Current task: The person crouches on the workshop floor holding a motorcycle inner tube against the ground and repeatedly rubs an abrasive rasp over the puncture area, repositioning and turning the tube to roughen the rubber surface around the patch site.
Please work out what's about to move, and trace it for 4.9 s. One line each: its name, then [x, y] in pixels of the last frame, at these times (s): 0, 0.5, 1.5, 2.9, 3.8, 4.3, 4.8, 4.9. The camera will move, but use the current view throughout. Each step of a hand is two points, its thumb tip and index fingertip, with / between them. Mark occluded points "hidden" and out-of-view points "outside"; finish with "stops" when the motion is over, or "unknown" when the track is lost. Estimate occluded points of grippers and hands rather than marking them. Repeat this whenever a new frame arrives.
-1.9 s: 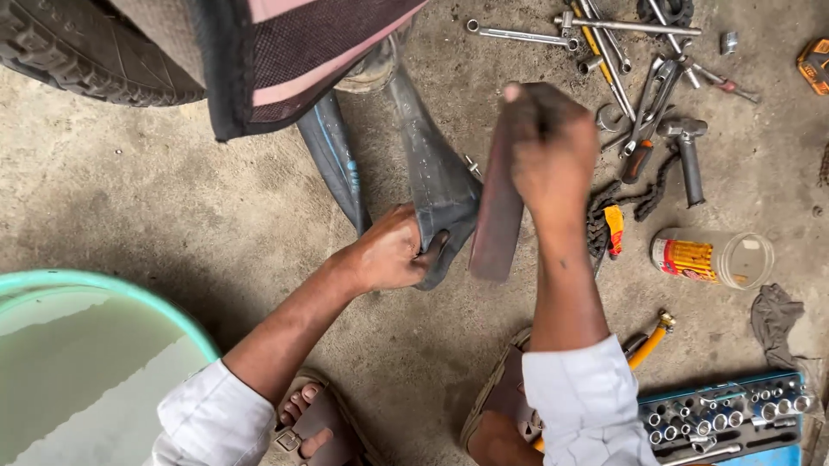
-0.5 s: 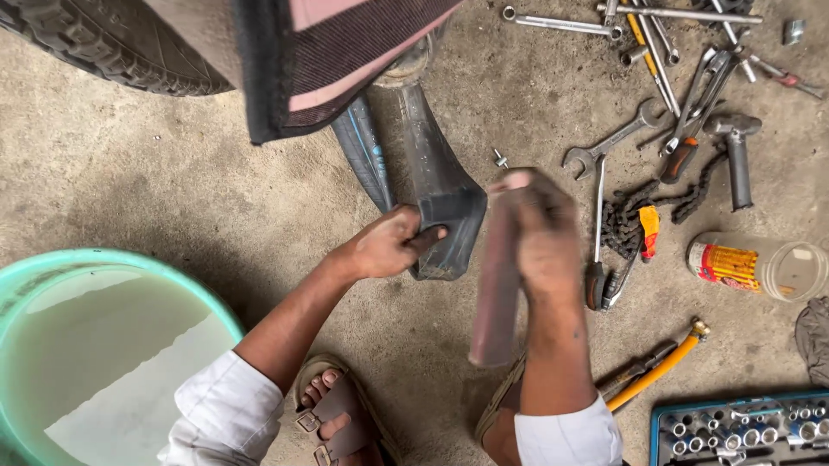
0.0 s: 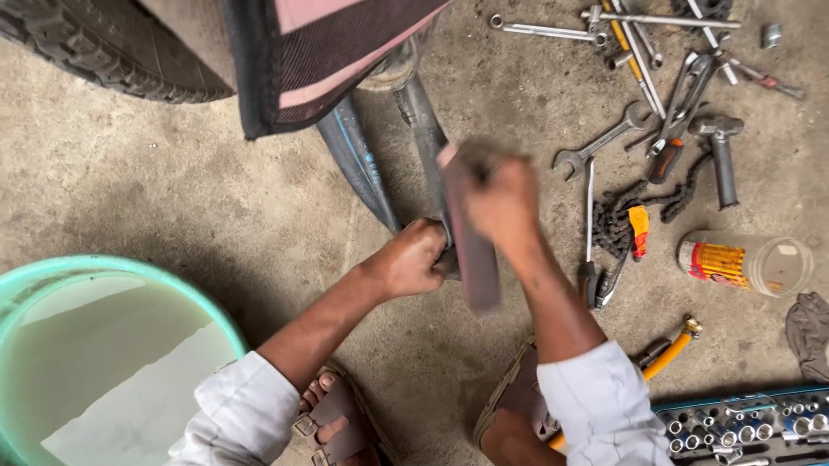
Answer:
black rubber inner tube: [438, 194] [461, 196] [460, 200] [445, 195] [450, 189] [457, 189] [452, 185] [451, 185]
flat reddish abrasive rasp: [471, 230] [499, 224] [529, 244] [477, 203] [492, 254] [505, 157] [543, 213] [539, 225]
left hand: [435, 265]/[431, 268] [438, 259]/[449, 257] [455, 244]/[467, 232] [448, 260]/[452, 265] [453, 238]/[457, 233] [436, 239]/[446, 241] [450, 235]/[460, 192] [455, 229]/[464, 198]
right hand: [465, 165]/[458, 158] [510, 151]/[496, 156] [552, 150]/[528, 162] [472, 114]/[467, 129] [469, 161]/[472, 173] [479, 87]/[478, 105] [535, 107]/[550, 128] [514, 120]/[530, 142]

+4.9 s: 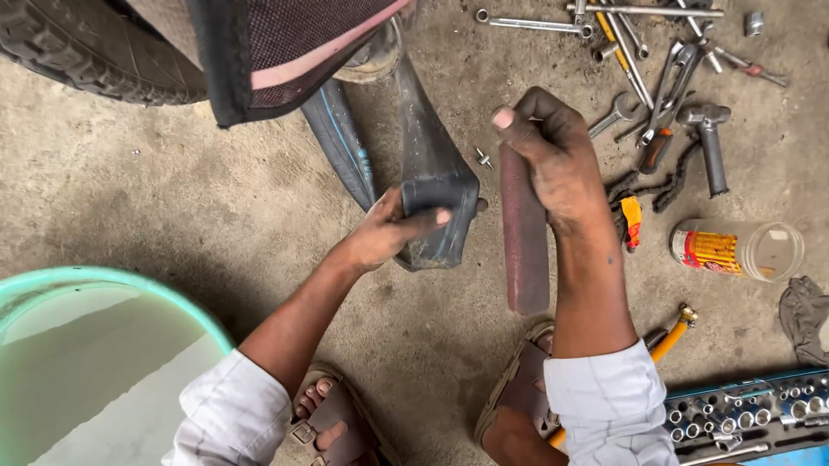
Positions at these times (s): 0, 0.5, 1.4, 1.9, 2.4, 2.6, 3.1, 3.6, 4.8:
black rubber inner tube: [438, 184] [437, 184] [446, 190] [450, 204] [443, 204] [447, 203] [446, 209] [434, 209] [405, 208]
flat reddish abrasive rasp: [526, 220] [485, 174] [500, 227] [499, 171] [494, 176] [569, 183] [491, 194] [473, 229] [473, 308]
left hand: [444, 228]/[452, 197] [438, 220]/[455, 220] [428, 234]/[436, 232] [431, 242]/[436, 238] [440, 234]/[455, 227] [448, 241]/[460, 229] [444, 251]/[460, 243] [439, 256]/[455, 236] [425, 254]/[414, 232]
right hand: [496, 117]/[513, 138] [460, 97]/[484, 117] [470, 110]/[484, 132] [477, 101]/[491, 118] [524, 114]/[519, 101] [597, 98]/[605, 120] [489, 117]/[494, 133] [465, 159]/[470, 151] [466, 258]/[467, 242]

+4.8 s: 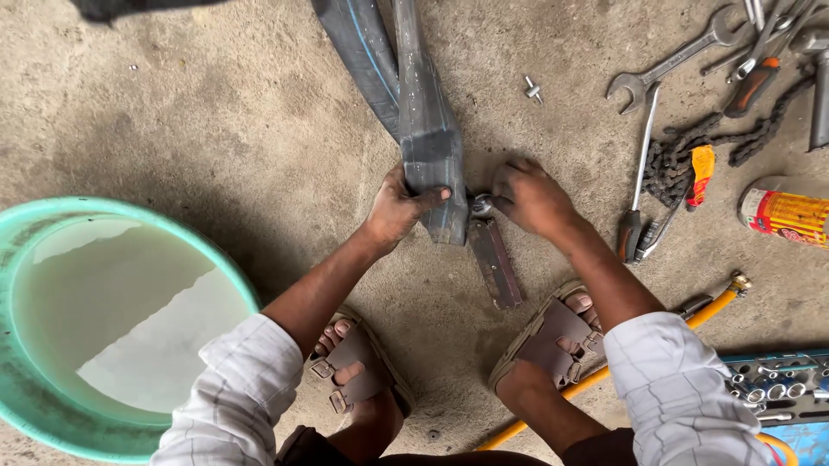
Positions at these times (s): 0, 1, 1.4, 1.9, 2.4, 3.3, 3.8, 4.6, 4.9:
black rubber inner tube: [430, 140] [432, 141] [422, 140] [441, 147] [481, 132] [490, 126] [491, 121] [505, 119] [494, 117]
flat reddish abrasive rasp: [495, 259] [495, 259] [495, 259] [495, 259] [500, 266] [555, 208] [564, 211] [549, 207] [541, 208]
small oval tube patch: [482, 203] [431, 146] [420, 148] [507, 141] hidden hidden hidden hidden hidden
left hand: [448, 196]/[438, 169] [427, 166]/[431, 152] [408, 142]/[425, 151] [453, 201]/[455, 185] [479, 210]/[457, 159] [484, 191]/[492, 179] [497, 185]/[474, 197] [490, 189]/[491, 189] [491, 189]/[477, 194]
right hand: [493, 203]/[497, 185] [447, 142]/[455, 142] [434, 146]/[443, 145] [521, 145]/[530, 136] [473, 253]/[492, 218] [540, 151]/[556, 80] [551, 118]/[552, 88] [563, 81]/[539, 69] [527, 100]/[526, 76]

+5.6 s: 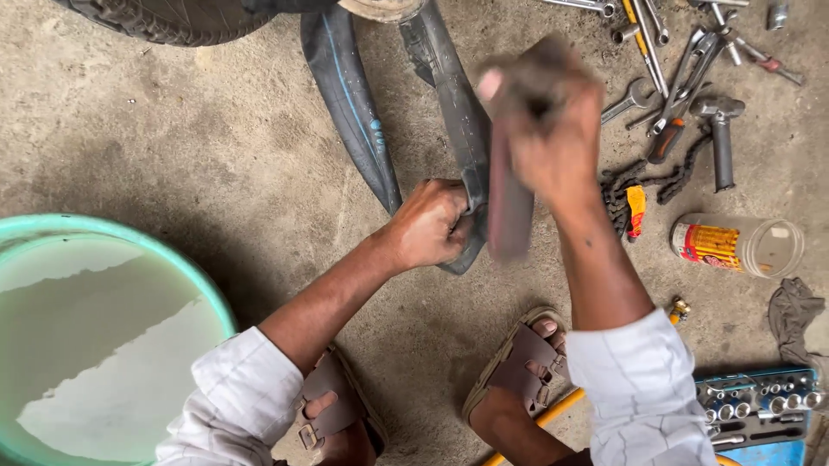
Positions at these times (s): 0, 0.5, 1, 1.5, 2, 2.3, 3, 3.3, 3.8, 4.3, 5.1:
black rubber inner tube: [474, 168] [469, 176] [475, 191] [482, 169] [474, 169] [482, 157] [442, 180] [464, 167] [459, 121] [461, 131] [465, 126]
flat reddish abrasive rasp: [512, 175] [480, 149] [477, 214] [513, 153] [532, 149] [543, 160] [502, 176] [552, 193] [553, 181] [488, 153] [494, 131]
left hand: [456, 223]/[456, 220] [460, 226]/[453, 227] [465, 227]/[463, 228] [456, 225]/[449, 232] [456, 224]/[465, 223] [462, 215]/[466, 220] [443, 171]/[446, 166] [474, 171]/[472, 164] [471, 148]/[466, 149] [461, 177]/[461, 183] [475, 173]/[470, 184]
right hand: [483, 110]/[465, 103] [454, 81]/[449, 71] [445, 136]/[432, 130] [526, 77]/[510, 87] [535, 75]/[523, 72] [569, 77]/[546, 74] [434, 104]/[446, 96] [465, 122]/[468, 115] [546, 95]/[529, 97] [472, 76]/[477, 83] [486, 59]/[491, 68]

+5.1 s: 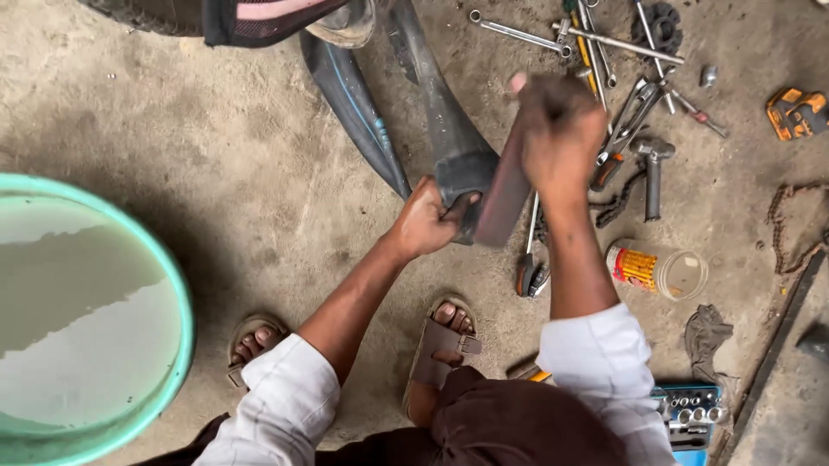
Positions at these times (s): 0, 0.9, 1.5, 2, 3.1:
black rubber inner tube: [462, 162] [457, 182] [459, 179] [470, 180] [476, 193]
flat reddish abrasive rasp: [513, 171] [503, 231] [494, 215] [528, 219] [523, 186]
left hand: [467, 206]/[461, 216] [469, 220]/[468, 219] [471, 227]/[476, 228] [470, 230]/[477, 229] [474, 234]/[456, 250]
right hand: [500, 107]/[502, 115] [506, 127]/[498, 128] [497, 120]/[489, 118] [508, 115]/[501, 121] [496, 110]/[499, 100]

